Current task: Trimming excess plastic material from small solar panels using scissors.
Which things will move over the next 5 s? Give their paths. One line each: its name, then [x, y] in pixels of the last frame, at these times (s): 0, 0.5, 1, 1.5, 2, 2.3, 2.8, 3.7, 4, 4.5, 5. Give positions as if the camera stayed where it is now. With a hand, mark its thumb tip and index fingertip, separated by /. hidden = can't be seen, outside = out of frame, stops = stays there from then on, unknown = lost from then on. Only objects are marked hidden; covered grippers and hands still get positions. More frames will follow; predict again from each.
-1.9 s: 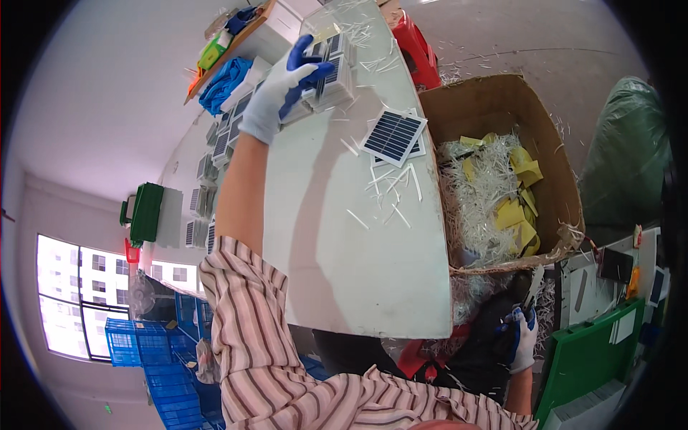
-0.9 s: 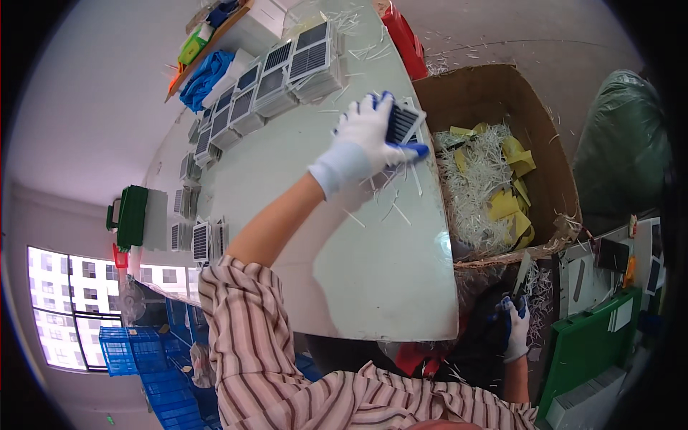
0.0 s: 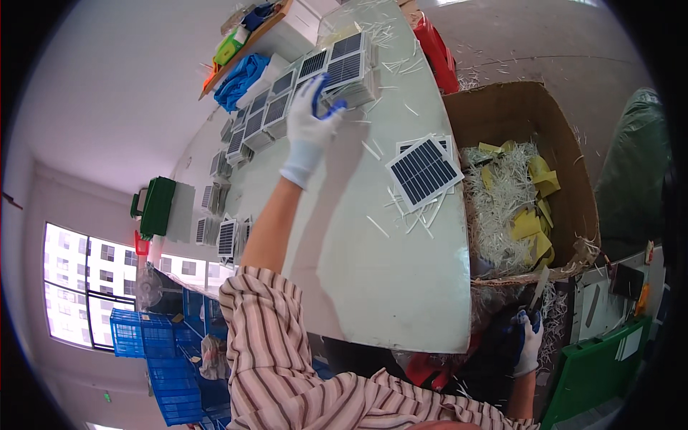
knife with black handle: [535, 301] [535, 297] [535, 297] [534, 296] [535, 297] [534, 295] [535, 295] [522, 185] [480, 142] [553, 161] [476, 228]
small bunch of solar panels: [424, 173] [424, 173] [424, 173] [424, 173] [424, 173] [424, 173] [424, 173] [424, 173] [424, 173] [484, 195] [407, 255]
small solar panel: [344, 71] [343, 70] [349, 69] [353, 70] [359, 71] [355, 70] [358, 70] [410, 168] [405, 153] [480, 158] [384, 284]
left hand: [346, 109]/[327, 80] [360, 83]/[344, 60] [353, 82]/[343, 64] [338, 78]/[335, 62] [347, 89]/[344, 65] [343, 97]/[342, 72] [334, 89]/[335, 70] [405, 190]/[416, 169] [423, 180]/[404, 136] [443, 180]/[437, 137] [392, 285]/[396, 256]
right hand: [525, 314]/[524, 311] [523, 313]/[523, 309] [523, 314]/[523, 310] [522, 312]/[521, 309] [521, 313]/[521, 311] [521, 313]/[521, 310] [522, 312]/[521, 309] [501, 196]/[502, 190] [467, 156]/[467, 153] [512, 187]/[509, 173] [460, 265]/[466, 237]

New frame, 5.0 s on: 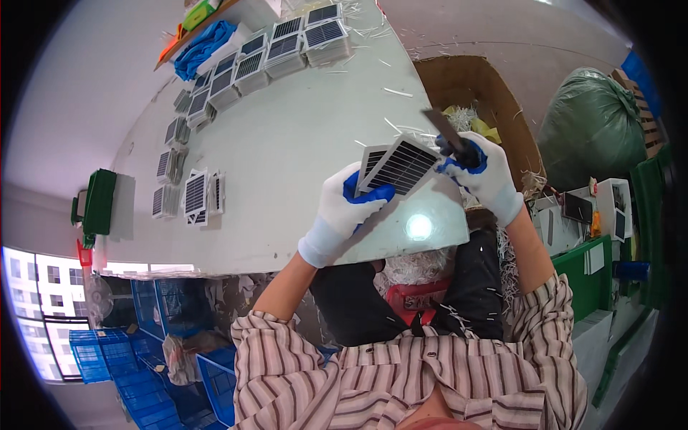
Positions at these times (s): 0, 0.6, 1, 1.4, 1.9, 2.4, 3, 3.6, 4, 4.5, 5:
knife with black handle: [454, 140] [456, 132] [437, 131] [452, 168] [502, 79] outside outside [549, 161] [571, 282] [558, 308] [543, 285]
small bunch of solar panels: [400, 167] [413, 176] [403, 172] [419, 205] [460, 92] [333, 2] [319, 13] stops
left hand: [389, 196]/[388, 171] [402, 193]/[406, 164] [397, 185]/[393, 160] [400, 198]/[399, 174] [322, 225]/[308, 199] [335, 263]/[331, 238] [339, 273]/[335, 246] [325, 200]/[307, 165] [472, 116]/[446, 89] [465, 98]/[442, 79] [311, 213]/[295, 193]
right hand: [445, 171]/[445, 149] [444, 154]/[446, 149] [437, 144]/[442, 156] [440, 201]/[442, 194] [485, 88]/[486, 97] outside/[360, 1] [345, 2]/[356, 3] [532, 160]/[531, 151] [561, 284]/[559, 274] [550, 310]/[548, 301] [533, 293]/[530, 284]

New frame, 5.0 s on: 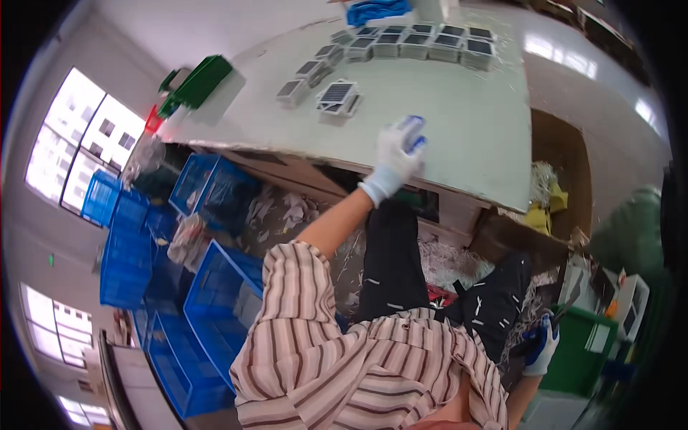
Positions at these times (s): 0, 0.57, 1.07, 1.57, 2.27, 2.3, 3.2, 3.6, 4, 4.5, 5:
knife with black handle: [557, 315] [539, 302] [527, 277] [531, 304] [529, 292] [529, 291] [516, 295] [510, 275] [534, 222] stops
loose pile of solar panels: [338, 98] [319, 109] [387, 113] [392, 113] [415, 118] [413, 117] [388, 107] [403, 111] stops
small solar panel: hidden hidden hidden hidden hidden hidden [424, 109] [448, 135] [507, 183] [510, 184] [520, 193]
left hand: [423, 144]/[419, 125] [301, 89]/[306, 104] [386, 100]/[379, 99] [391, 97]/[380, 96] [427, 130]/[419, 100] [426, 127]/[416, 98] [429, 130]/[427, 115] [440, 150]/[448, 140] [491, 203]/[502, 186] [510, 191]/[513, 166] [517, 198]/[523, 172]
right hand: [547, 317]/[546, 311] [534, 300]/[534, 306] [519, 278]/[518, 278] [521, 307]/[520, 303] [520, 294]/[516, 289] [520, 294]/[516, 290] [512, 300]/[506, 297] [506, 280]/[501, 277] [526, 231]/[521, 227] stops

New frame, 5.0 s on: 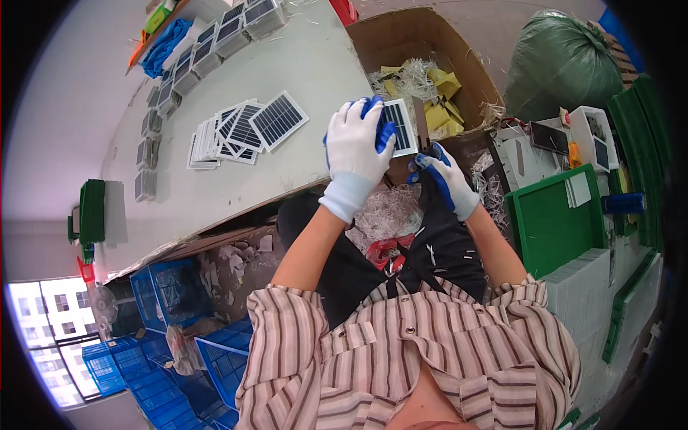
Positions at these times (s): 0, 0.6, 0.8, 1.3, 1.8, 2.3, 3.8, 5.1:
knife with black handle: [424, 142] [415, 170] [430, 155] [424, 147] [419, 140] [413, 133] [420, 152] hidden
left hand: [388, 136]/[375, 104] [382, 127]/[381, 106] [382, 127]/[380, 104] [385, 132]/[382, 106] [387, 134]/[386, 107] [381, 134]/[381, 112] [382, 138]/[385, 111] [382, 140]/[387, 117]
right hand: [424, 151]/[419, 152] [394, 181]/[397, 177] [401, 175]/[407, 165] [390, 129]/[390, 122] [393, 125]/[389, 119] [393, 165]/[395, 164] [392, 153]/[394, 137] [380, 136]/[379, 119]

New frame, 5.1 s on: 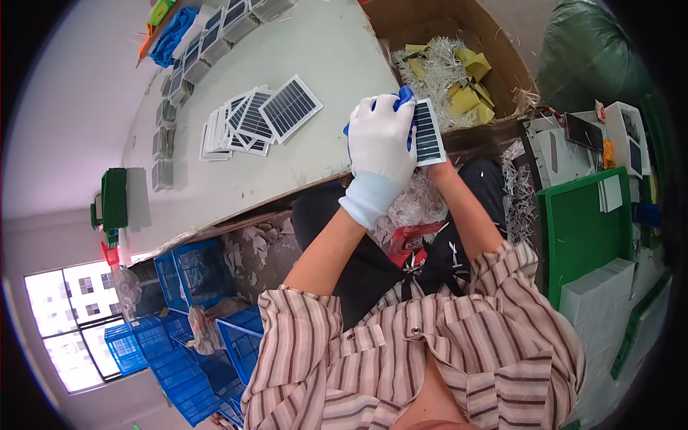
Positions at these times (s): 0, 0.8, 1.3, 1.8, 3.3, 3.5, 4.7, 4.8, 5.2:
knife with black handle: hidden [593, 203] [486, 159] [444, 169] hidden [435, 121] [433, 128] [433, 166] [428, 180]
small solar panel: [415, 133] [575, 213] [558, 212] stops
small solar panel: [290, 109] [325, 126] [419, 138] [415, 133] [412, 135] [405, 132] [407, 134] stops
left hand: [403, 130]/[408, 104] [326, 125]/[333, 99] [404, 128]/[411, 102] [405, 122]/[410, 98] [404, 132]/[406, 103] [391, 124]/[386, 94] [397, 131]/[400, 103] [396, 129]/[403, 104] [394, 130]/[406, 106]
right hand: [402, 122]/[401, 103] [581, 214]/[589, 218] [474, 172]/[479, 168] [414, 191]/[421, 172] [402, 112]/[395, 102] [412, 140]/[409, 132] [412, 152]/[412, 145] [413, 179]/[413, 174] [409, 194]/[411, 188]

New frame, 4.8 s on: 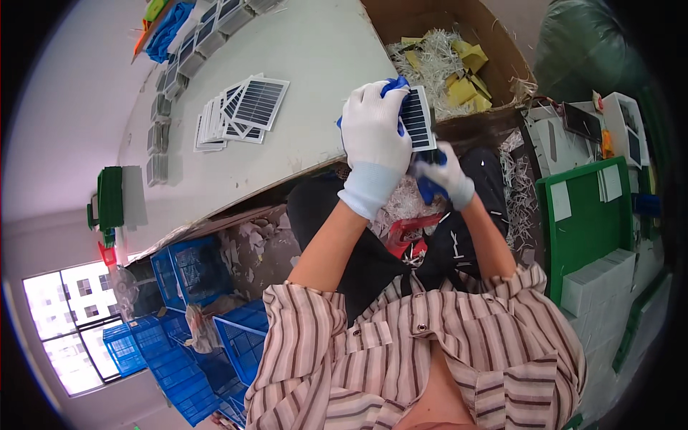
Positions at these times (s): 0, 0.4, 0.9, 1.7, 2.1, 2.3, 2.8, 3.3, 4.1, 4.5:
knife with black handle: [433, 154] [429, 168] [438, 113] [546, 136] [603, 187] [574, 184] [566, 169] [445, 125] [434, 83] [441, 113]
small solar panel: [409, 119] [408, 117] [416, 110] [502, 129] [578, 193] [558, 197] [560, 199] stops
small solar panel: [260, 103] [260, 103] [260, 103] [260, 103] [260, 103] [260, 103] [267, 94] [407, 115] [415, 111] [408, 127]
left hand: [395, 114]/[402, 88] [394, 115]/[406, 90] [405, 120]/[408, 90] [458, 165]/[438, 106] [418, 199]/[419, 163] [433, 207]/[438, 175] [283, 103]/[264, 87] [399, 106]/[396, 78] [412, 111]/[406, 81] [401, 118]/[401, 87]
right hand: [413, 166]/[413, 162] [409, 182]/[411, 176] [410, 122]/[407, 106] [521, 136]/[518, 140] [589, 193]/[592, 197] [563, 194]/[570, 194] [550, 173]/[554, 160] [422, 142]/[424, 136] [423, 96]/[412, 86] [421, 128]/[416, 124]

